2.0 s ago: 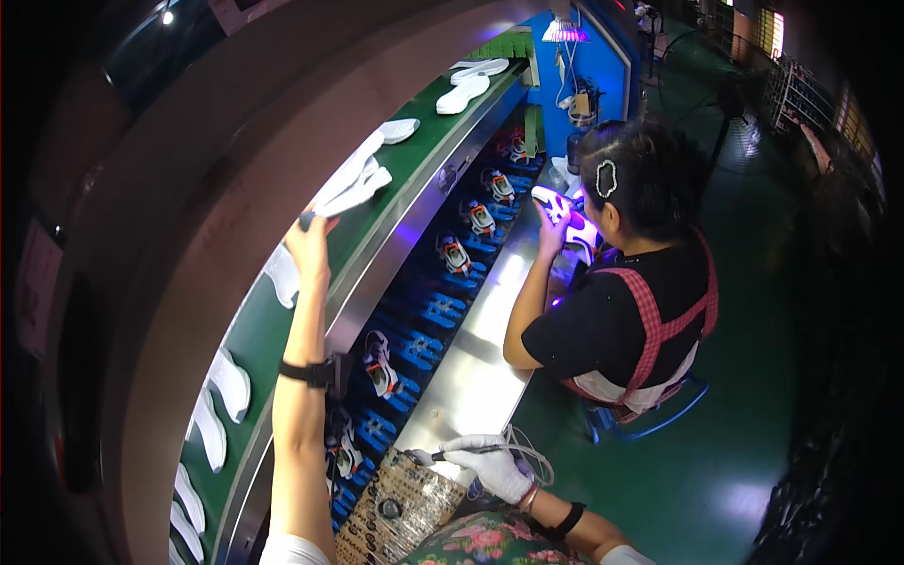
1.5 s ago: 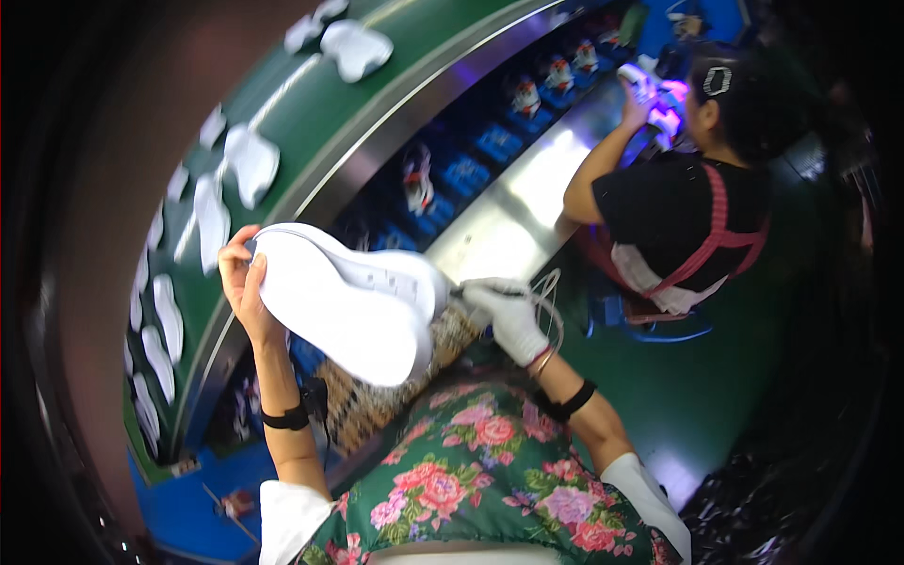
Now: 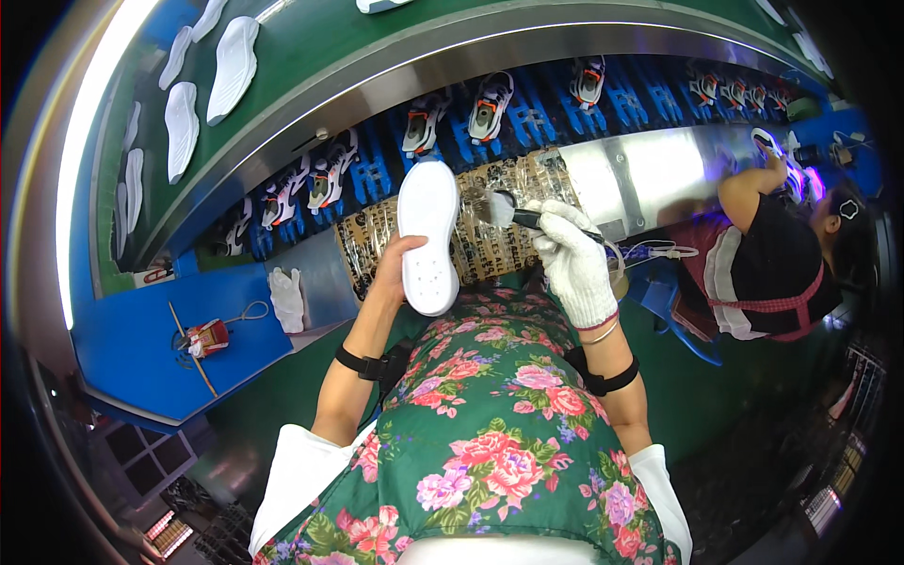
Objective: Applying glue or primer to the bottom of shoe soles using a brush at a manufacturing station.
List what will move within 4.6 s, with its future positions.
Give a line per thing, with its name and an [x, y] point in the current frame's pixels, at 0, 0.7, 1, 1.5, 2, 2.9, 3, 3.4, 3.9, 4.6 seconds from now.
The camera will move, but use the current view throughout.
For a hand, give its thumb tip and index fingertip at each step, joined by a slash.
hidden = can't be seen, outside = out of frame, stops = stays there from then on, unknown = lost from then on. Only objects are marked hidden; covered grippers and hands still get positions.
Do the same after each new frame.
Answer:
black-handled glue brush with tube: [531, 219] [619, 195] [594, 216] [647, 180] [615, 181] [621, 209] [608, 208] [593, 229] [581, 257] [647, 200]
white shoe sole: [428, 237] [553, 212] [563, 203] [567, 196] [559, 179] [555, 142] [554, 139] [573, 134] [589, 170] [572, 182]
left hand: [422, 239]/[430, 229] [492, 170]/[570, 169] [500, 174]/[585, 179] [518, 155]/[585, 158] [514, 141]/[581, 158] [484, 106]/[591, 155] [484, 102]/[592, 144] [511, 81]/[608, 125] [565, 96]/[622, 159] [568, 175]/[582, 170]
right hand: [551, 222]/[546, 205] [614, 222]/[624, 196] [586, 252]/[589, 226] [641, 215]/[650, 197] [613, 228]/[617, 204] [619, 240]/[628, 218] [608, 251]/[614, 232] [592, 275]/[595, 256] [600, 294]/[602, 278] [646, 217]/[650, 204]

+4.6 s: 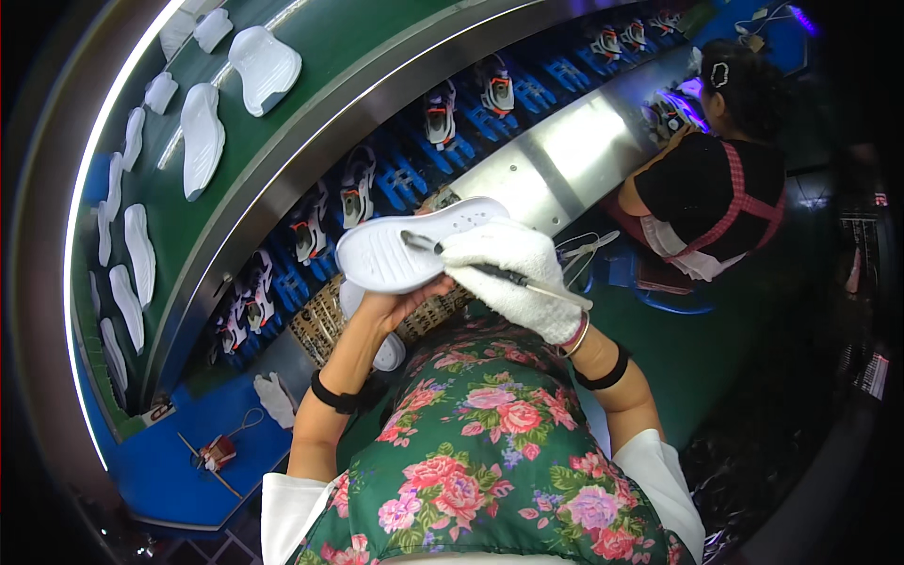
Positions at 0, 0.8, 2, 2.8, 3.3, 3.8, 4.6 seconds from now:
black-handled glue brush with tube: [455, 256] [477, 178] [478, 203] [456, 255] [466, 306] [477, 288] [482, 222]
white shoe sole: [420, 246] [450, 219] [409, 188] [413, 167] [434, 159] [468, 159] [447, 147]
left hand: [409, 243]/[429, 227] [400, 224]/[469, 205] [364, 195]/[446, 159] [363, 180]/[448, 159] [369, 174]/[464, 153] [403, 162]/[488, 163] [391, 155]/[473, 133]
right hand: [462, 271]/[458, 259] [495, 224]/[483, 194] [492, 232]/[488, 210] [474, 286]/[465, 275] [488, 319]/[484, 309] [506, 316]/[497, 301] [493, 247]/[489, 230]

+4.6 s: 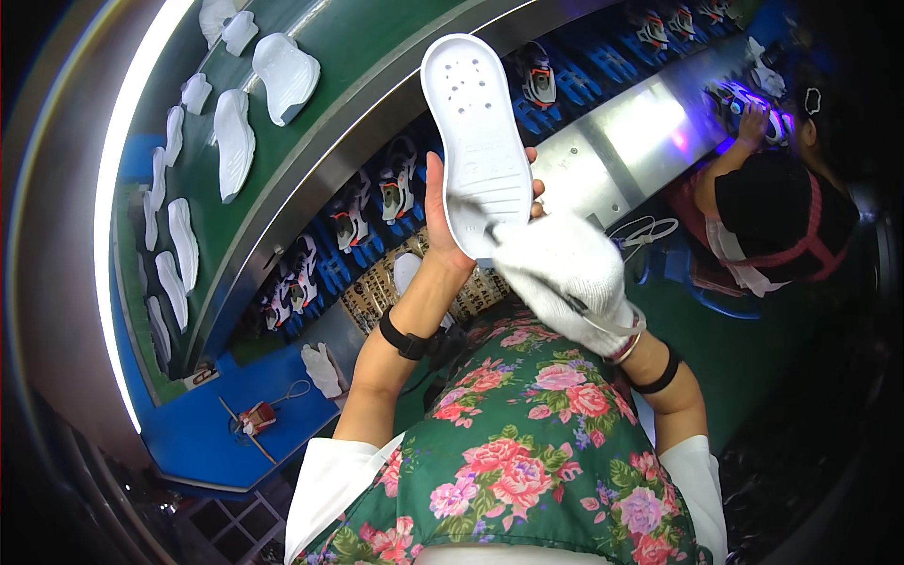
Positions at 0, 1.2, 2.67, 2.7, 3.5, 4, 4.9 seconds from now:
black-handled glue brush with tube: [501, 237] [634, 205] [665, 201] [670, 201] [668, 180] [582, 199] [515, 218]
white shoe sole: [477, 147] [557, 150] hidden hidden hidden hidden hidden
white shoe sole: hidden hidden hidden hidden [530, 213] [538, 238] [505, 209]
left hand: [418, 155]/[506, 131] [508, 135]/[573, 140] outside outside [516, 125]/[523, 126] [476, 207]/[567, 224] [448, 201]/[520, 174]
right hand: [514, 263]/[506, 248] [643, 222]/[646, 206] [676, 210]/[674, 200] [676, 209]/[674, 198] [675, 196]/[675, 189] [589, 218]/[588, 209] [537, 246]/[529, 227]

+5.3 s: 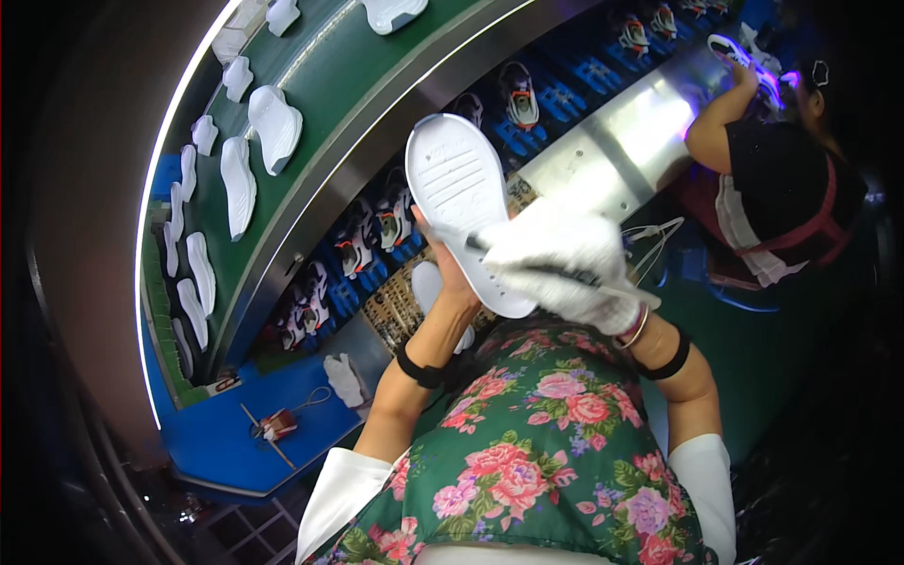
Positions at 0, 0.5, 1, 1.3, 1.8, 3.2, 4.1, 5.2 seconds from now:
black-handled glue brush with tube: [494, 250] [486, 259] [486, 287] [483, 315] [506, 275] [486, 185] [492, 217] [511, 240]
white shoe sole: [469, 215] [451, 208] [434, 205] [460, 208] [477, 213] [511, 226] [460, 199] [446, 173]
left hand: [409, 216]/[473, 179] [396, 210]/[491, 211] [373, 205]/[452, 177] [392, 184]/[490, 178] [412, 182]/[502, 189] [473, 230]/[525, 213] [421, 210]/[489, 169] [401, 184]/[483, 152]
right hand: [509, 270]/[502, 256] [506, 293]/[495, 281] [513, 312]/[502, 300] [518, 337]/[500, 327] [522, 280]/[516, 274] [513, 237]/[490, 215] [520, 239]/[507, 224] [529, 267]/[521, 253]

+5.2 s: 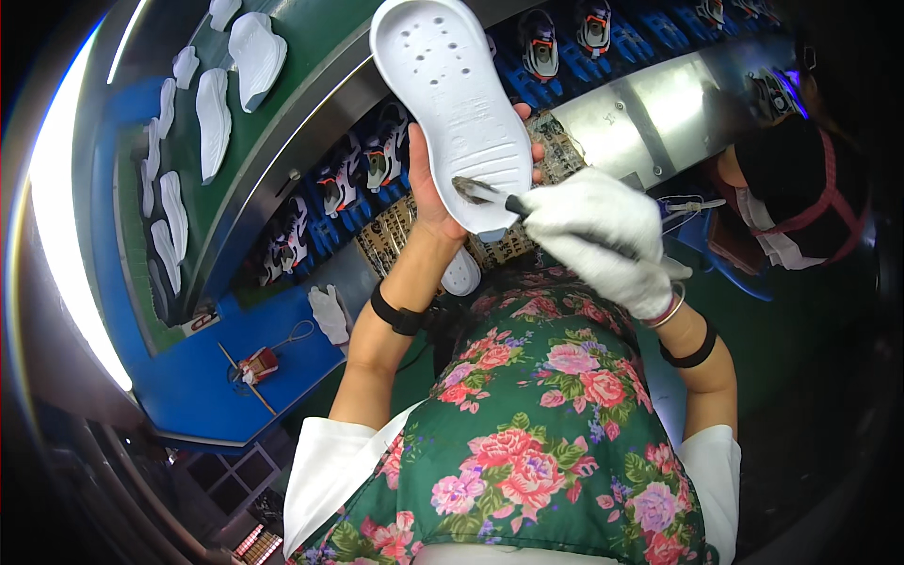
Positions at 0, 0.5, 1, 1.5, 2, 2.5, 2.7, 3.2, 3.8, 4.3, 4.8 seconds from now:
black-handled glue brush with tube: [525, 209] [509, 238] [506, 274] [508, 257] [528, 255] [559, 225] [597, 128] [547, 202] [563, 241] [555, 193] [543, 193]
white shoe sole: [459, 271] [459, 271] [459, 271] [459, 271] [459, 271] [459, 271] [459, 271] [459, 271] [459, 271] [459, 271] [418, 251]
white shoe sole: [455, 116] [488, 112] [498, 131] [469, 114] [477, 119] [512, 129] [531, 156] [501, 134] [447, 141] [392, 253] [399, 245]
left hand: [401, 124]/[501, 98] [428, 113]/[521, 98] [445, 118]/[529, 115] [413, 106]/[510, 86] [418, 112]/[512, 88] [449, 121]/[536, 113] [476, 144]/[553, 145] [449, 137]/[516, 128] [424, 176]/[477, 132] [384, 257]/[403, 245] [478, 240]/[429, 221]
right hand: [540, 242]/[536, 227] [540, 281]/[518, 274] [543, 310]/[525, 298] [532, 278]/[525, 263] [549, 265]/[546, 248] [576, 241]/[573, 227] [610, 151]/[605, 133] [549, 243]/[545, 231] [575, 252]/[574, 243] [570, 195]/[567, 181] [557, 193]/[555, 180]

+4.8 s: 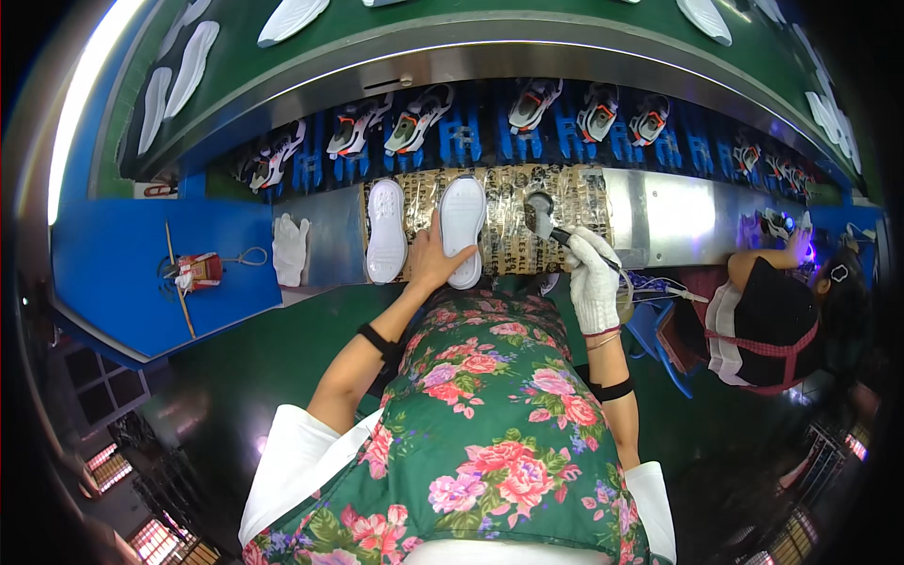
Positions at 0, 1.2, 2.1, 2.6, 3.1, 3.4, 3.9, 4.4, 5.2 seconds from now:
black-handled glue brush with tube: [562, 236] [642, 206] [629, 206] [572, 251] [595, 245] [579, 261] [562, 279] [632, 238] [694, 195]
white shoe sole: [462, 230] [747, 233] [790, 232] [808, 240] [720, 209] [691, 207] [687, 214] [757, 233] [823, 252]
left hand: [468, 251]/[430, 212] [521, 152]/[602, 177] [488, 145]/[575, 157] [498, 128]/[590, 186] [497, 105]/[590, 146] [519, 99]/[601, 156] [562, 118]/[605, 193] [574, 206]/[592, 200] [559, 180]/[631, 215]
right hand: [576, 242]/[577, 230] [642, 235]/[656, 217] [618, 250]/[627, 230] [581, 286]/[588, 270] [590, 292]/[598, 279] [582, 309]/[586, 292] [577, 317]/[578, 306] [632, 258]/[640, 246] [676, 249]/[695, 221]

